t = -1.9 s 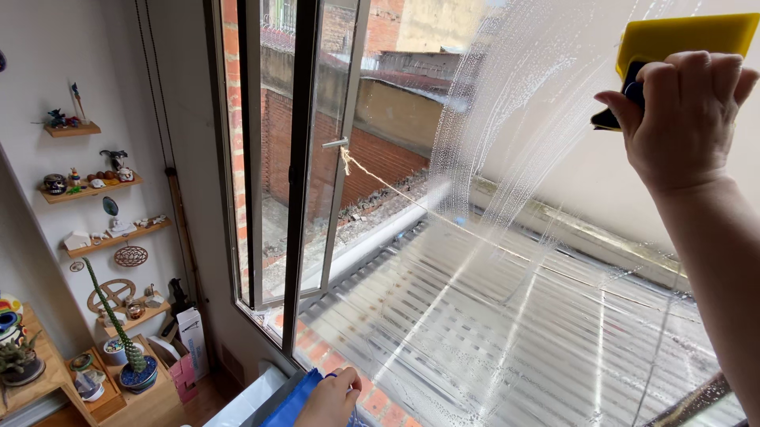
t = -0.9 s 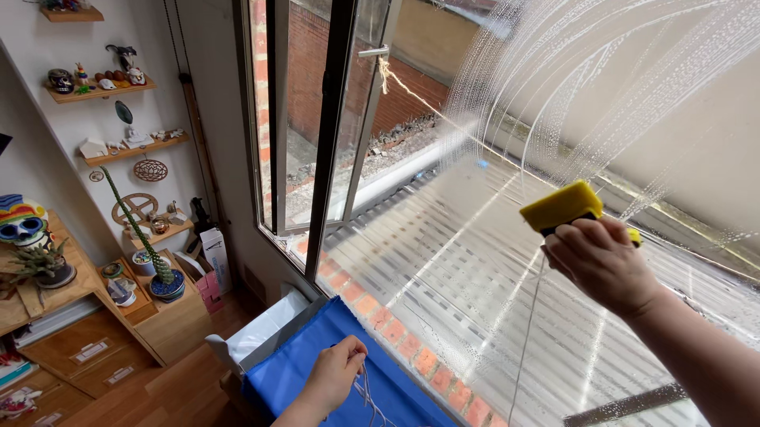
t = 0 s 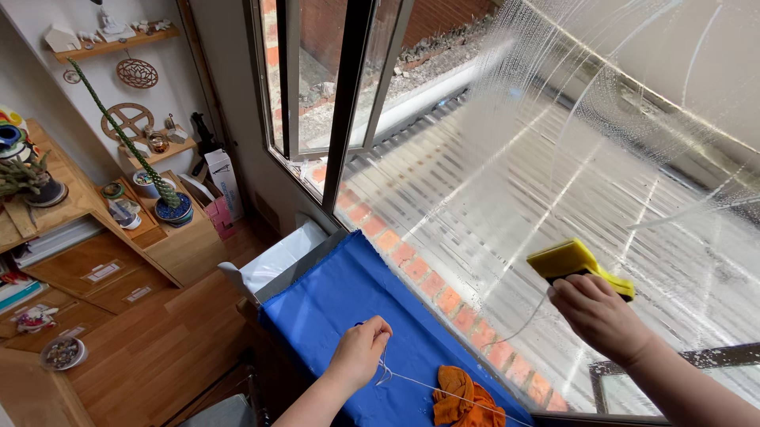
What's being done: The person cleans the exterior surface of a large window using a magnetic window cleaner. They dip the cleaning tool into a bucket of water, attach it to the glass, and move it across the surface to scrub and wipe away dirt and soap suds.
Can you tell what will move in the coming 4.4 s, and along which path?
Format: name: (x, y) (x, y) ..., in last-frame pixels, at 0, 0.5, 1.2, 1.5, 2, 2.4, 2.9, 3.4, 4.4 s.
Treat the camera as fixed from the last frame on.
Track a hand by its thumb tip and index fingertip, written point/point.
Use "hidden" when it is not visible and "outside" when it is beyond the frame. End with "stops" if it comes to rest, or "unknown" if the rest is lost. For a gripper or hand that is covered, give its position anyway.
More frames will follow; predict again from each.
yellow magnetic window cleaner: (572, 268) (452, 137) (465, 188) (387, 185) (448, 293) (385, 242) (383, 256) (435, 309) (482, 320)
white safety cord: (386, 370) (403, 336) (385, 337) (390, 336) (393, 338) (381, 331) stops
left hand: (386, 331)/(386, 333) (393, 309)/(396, 308) (375, 309)/(374, 301) (377, 309)/(378, 304) (379, 308)/(382, 303) (374, 325)/(378, 322) (365, 326)/(368, 322) (372, 327)/(374, 322) (393, 336)/(396, 332)
right hand: (559, 303)/(545, 288) (436, 180)/(438, 171) (450, 214)/(455, 206) (385, 211)/(384, 207) (457, 319)/(447, 311) (383, 264)/(384, 264) (381, 277)/(382, 275) (441, 335)/(440, 330) (496, 352)/(485, 341)

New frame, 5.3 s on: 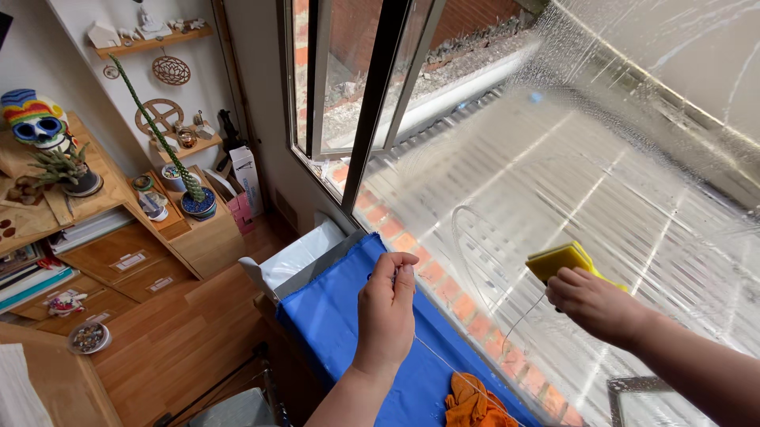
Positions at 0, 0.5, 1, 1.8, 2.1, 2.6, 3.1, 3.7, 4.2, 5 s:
yellow magnetic window cleaner: (568, 267) (575, 48) (703, 220) outside (720, 163) (720, 163) (720, 163) (720, 163) (720, 163) outside
white safety cord: (418, 339) (423, 338) (400, 336) (393, 383) (336, 424) outside (327, 408) (323, 375) (323, 390) (554, 149)
left hand: (407, 264)/(416, 264) (417, 272)/(424, 275) (391, 271)/(396, 274) (387, 318)/(391, 320) (340, 354)/(344, 350) (330, 402)/(330, 393) (333, 386)/(332, 380) (314, 375)/(311, 376) (310, 371)/(306, 376) (527, 111)/(537, 113)
right hand: (565, 307)/(549, 293) (562, 108)/(555, 95) (708, 263)/(668, 237) outside/(728, 186) (577, 393)/(586, 363) outside outside outside outside outside

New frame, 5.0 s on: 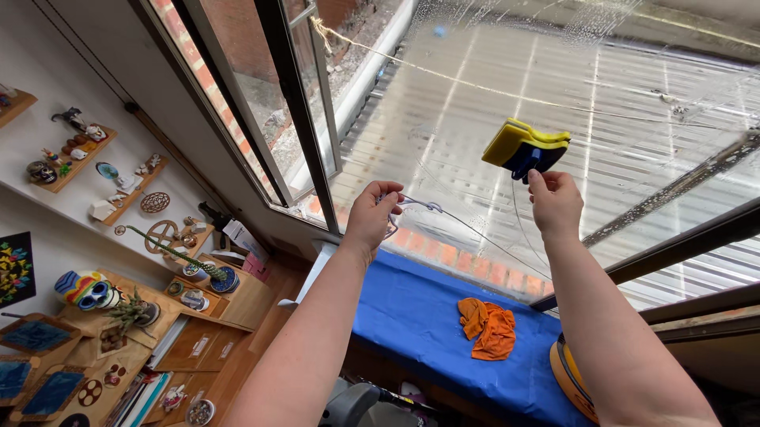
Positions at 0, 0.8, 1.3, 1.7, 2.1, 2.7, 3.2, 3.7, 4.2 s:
yellow magnetic window cleaner: (526, 149) (479, 141) (473, 142) (471, 135) outside outside outside outside outside
white safety cord: (416, 205) (378, 207) (369, 249) (376, 264) (391, 233) (417, 206) (470, 195) (412, 145) (421, 125)
left hand: (396, 196)/(402, 191) (350, 178)/(357, 175) (350, 229)/(358, 224) (368, 239)/(377, 236) (370, 201)/(379, 198) (402, 159)/(415, 154) (473, 117)/(476, 120) (391, 97)/(408, 101) (407, 62)/(421, 68)
right hand: (533, 173)/(539, 181) (376, 168)/(381, 166) (482, 167)/(465, 162) (483, 159)/(469, 151) (404, 38)/(399, 18) (470, 82)/(453, 38) (491, 145)/(475, 121) outside outside

